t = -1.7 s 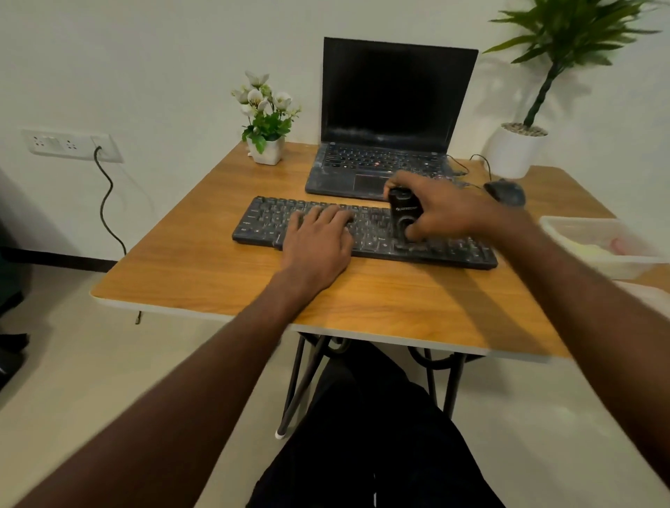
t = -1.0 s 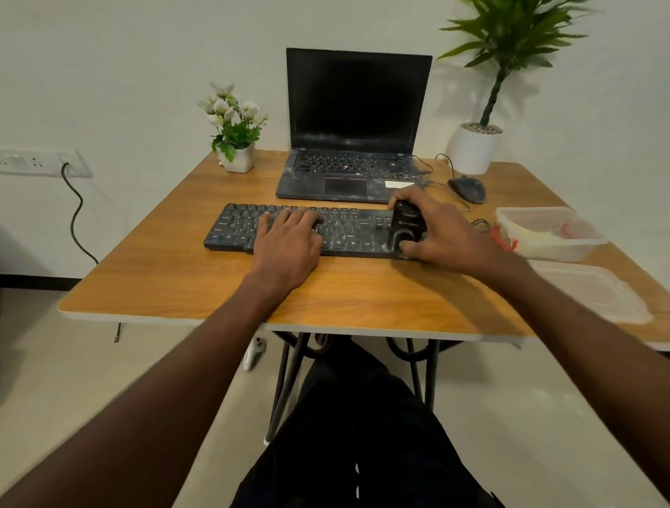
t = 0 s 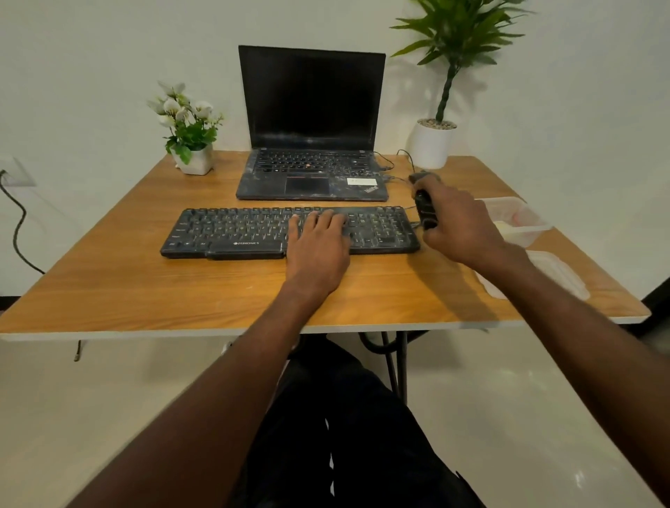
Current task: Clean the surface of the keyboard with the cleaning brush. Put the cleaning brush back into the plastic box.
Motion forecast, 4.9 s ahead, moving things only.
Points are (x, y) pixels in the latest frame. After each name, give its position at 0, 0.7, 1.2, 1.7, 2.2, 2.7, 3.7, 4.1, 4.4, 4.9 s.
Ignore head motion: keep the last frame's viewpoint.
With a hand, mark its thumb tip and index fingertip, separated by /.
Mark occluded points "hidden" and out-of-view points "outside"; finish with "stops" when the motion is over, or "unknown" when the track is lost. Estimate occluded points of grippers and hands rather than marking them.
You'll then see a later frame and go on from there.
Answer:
black cleaning brush: (425, 206) (427, 218) (428, 224) (431, 235) (422, 234) (416, 237) (423, 241) (420, 242) (436, 231) (556, 274)
left hand: (341, 230)/(342, 213) (371, 233)/(372, 210) (401, 241)/(396, 209) (406, 245)/(404, 221) (398, 243)/(400, 229) (399, 240)/(396, 227) (396, 248)/(396, 232) (396, 250)/(398, 234) (400, 245)/(401, 230) (504, 257)/(509, 251)
right hand: (417, 234)/(416, 186) (416, 219)/(436, 199) (416, 218)/(427, 212) (419, 227)/(426, 221) (416, 228)/(419, 220) (416, 232)/(413, 228) (421, 234)/(419, 228) (419, 240)/(419, 227) (436, 227)/(437, 215) (558, 268)/(566, 256)

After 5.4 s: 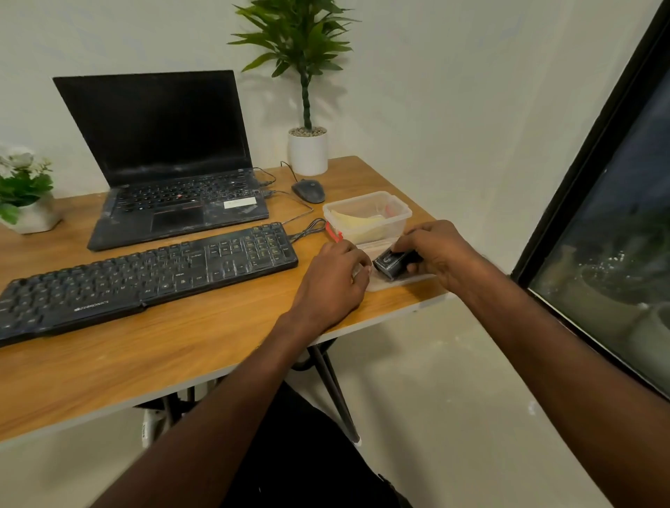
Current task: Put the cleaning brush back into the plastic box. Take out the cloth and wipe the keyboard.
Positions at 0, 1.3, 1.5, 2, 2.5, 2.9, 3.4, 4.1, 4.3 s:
yellow cloth: (358, 222) (358, 222) (358, 222) (358, 222) (358, 222) (341, 213) (312, 191) (152, 254) (100, 248)
left hand: (367, 266)/(370, 264) (368, 267)/(370, 264) (368, 267)/(370, 263) (344, 240)/(344, 219) (347, 239)/(343, 220) (346, 239)/(342, 219) (257, 212)/(272, 203) (77, 263)/(69, 241) (24, 284)/(3, 257)
right hand: (394, 251)/(402, 241) (407, 252)/(399, 251) (406, 252)/(398, 249) (407, 206)/(396, 202) (357, 216)/(362, 213) (352, 228)/(355, 215) (329, 175)/(325, 159) (196, 226)/(188, 220) (122, 242)/(127, 218)

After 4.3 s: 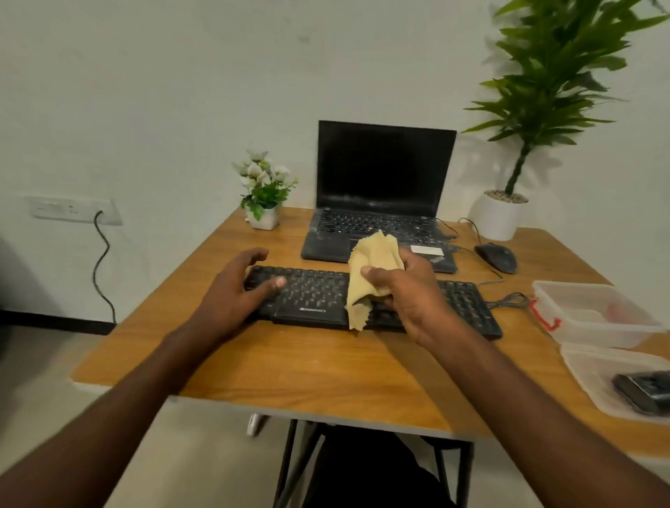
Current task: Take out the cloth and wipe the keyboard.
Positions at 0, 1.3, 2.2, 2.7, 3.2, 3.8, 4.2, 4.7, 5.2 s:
yellow cloth: (372, 274) (249, 258) (258, 259) (257, 260) (251, 261) (247, 266) (252, 272) (268, 272) (259, 269)
left hand: (282, 278)/(271, 251) (284, 314)/(259, 251) (285, 311)/(251, 246) (285, 311)/(254, 248) (286, 312)/(253, 247) (285, 310)/(257, 249) (286, 311)/(256, 246) (286, 329)/(267, 254) (284, 329)/(264, 250)
right hand: (364, 268)/(373, 248) (262, 263)/(264, 260) (264, 254)/(267, 247) (262, 262)/(262, 248) (263, 265)/(253, 258) (254, 271)/(246, 266) (266, 275)/(257, 271) (275, 276)/(264, 266) (265, 269)/(259, 263)

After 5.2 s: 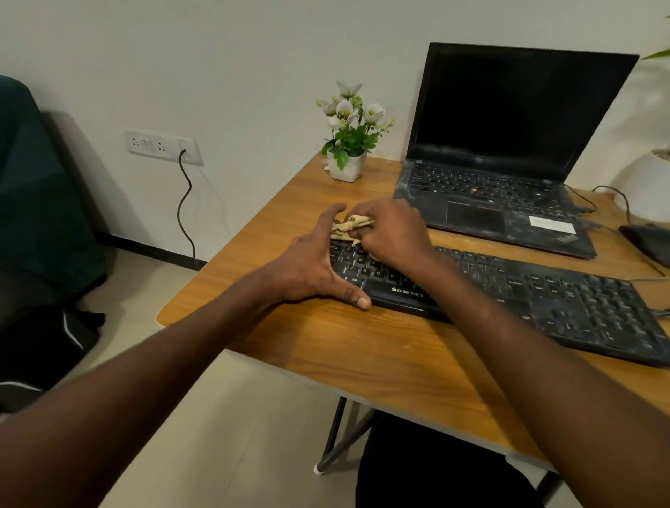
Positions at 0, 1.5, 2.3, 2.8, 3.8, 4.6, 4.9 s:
yellow cloth: (352, 228) (350, 236) (358, 231) (370, 240) (395, 247) (398, 244) (395, 234)
left hand: (372, 303)/(351, 205) (375, 302)/(348, 202) (374, 303)/(352, 211) (376, 301)/(351, 211) (376, 302)/(353, 218) stops
right hand: (350, 228)/(344, 220) (362, 233)/(339, 231) (368, 230)/(348, 218) (389, 248)/(366, 233) (397, 249)/(392, 234) (399, 243)/(391, 228) (400, 230)/(393, 217)

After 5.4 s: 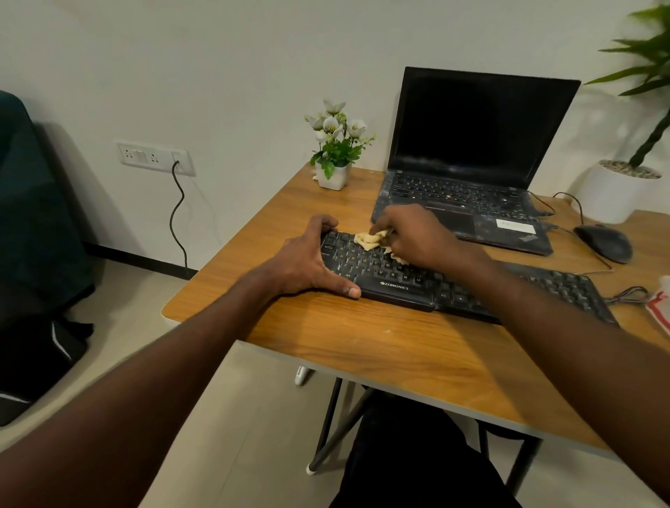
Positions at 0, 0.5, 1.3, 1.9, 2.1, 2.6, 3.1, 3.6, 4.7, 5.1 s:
yellow cloth: (376, 242) (380, 251) (393, 245) (406, 249) (405, 249) (409, 249) (400, 237) (419, 233) (417, 236) (428, 227)
left hand: (360, 292)/(339, 224) (361, 292)/(340, 226) (361, 296)/(341, 229) (361, 295)/(342, 226) (365, 256)/(339, 219) (371, 239)/(371, 229) (366, 241)/(369, 238) stops
right hand: (386, 239)/(372, 230) (386, 251)/(373, 242) (397, 241)/(388, 232) (405, 247)/(400, 235) (405, 244)/(401, 233) (408, 246)/(403, 234) (408, 234)/(398, 225) (410, 244)/(413, 228) (413, 243)/(411, 223) (430, 232)/(426, 211)

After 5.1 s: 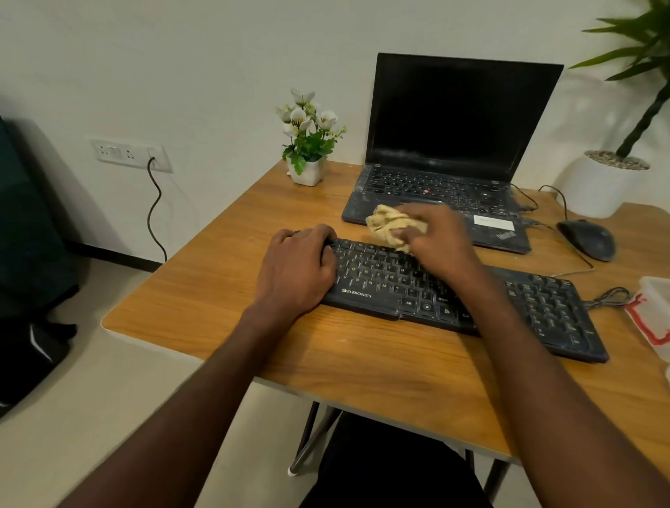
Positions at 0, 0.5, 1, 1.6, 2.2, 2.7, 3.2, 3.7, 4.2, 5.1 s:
yellow cloth: (394, 226) (381, 238) (389, 250) (419, 249) (402, 245) (413, 240) (408, 253) (420, 255) (425, 244) (421, 238)
left hand: (325, 242)/(332, 240) (327, 242)/(333, 238) (324, 241)/(331, 238) (323, 240)/(329, 237) (358, 251)/(358, 230) (359, 250)/(358, 236) (354, 248)/(355, 235) (353, 247)/(354, 232) (353, 247)/(354, 233) (370, 244)/(368, 228)
right hand: (396, 231)/(392, 208) (388, 240)/(376, 218) (389, 255)/(378, 232) (422, 250)/(412, 236) (402, 245)/(393, 228) (415, 235)/(408, 220) (410, 252)/(394, 237) (422, 254)/(402, 243) (428, 240)/(412, 228) (417, 234)/(412, 226)

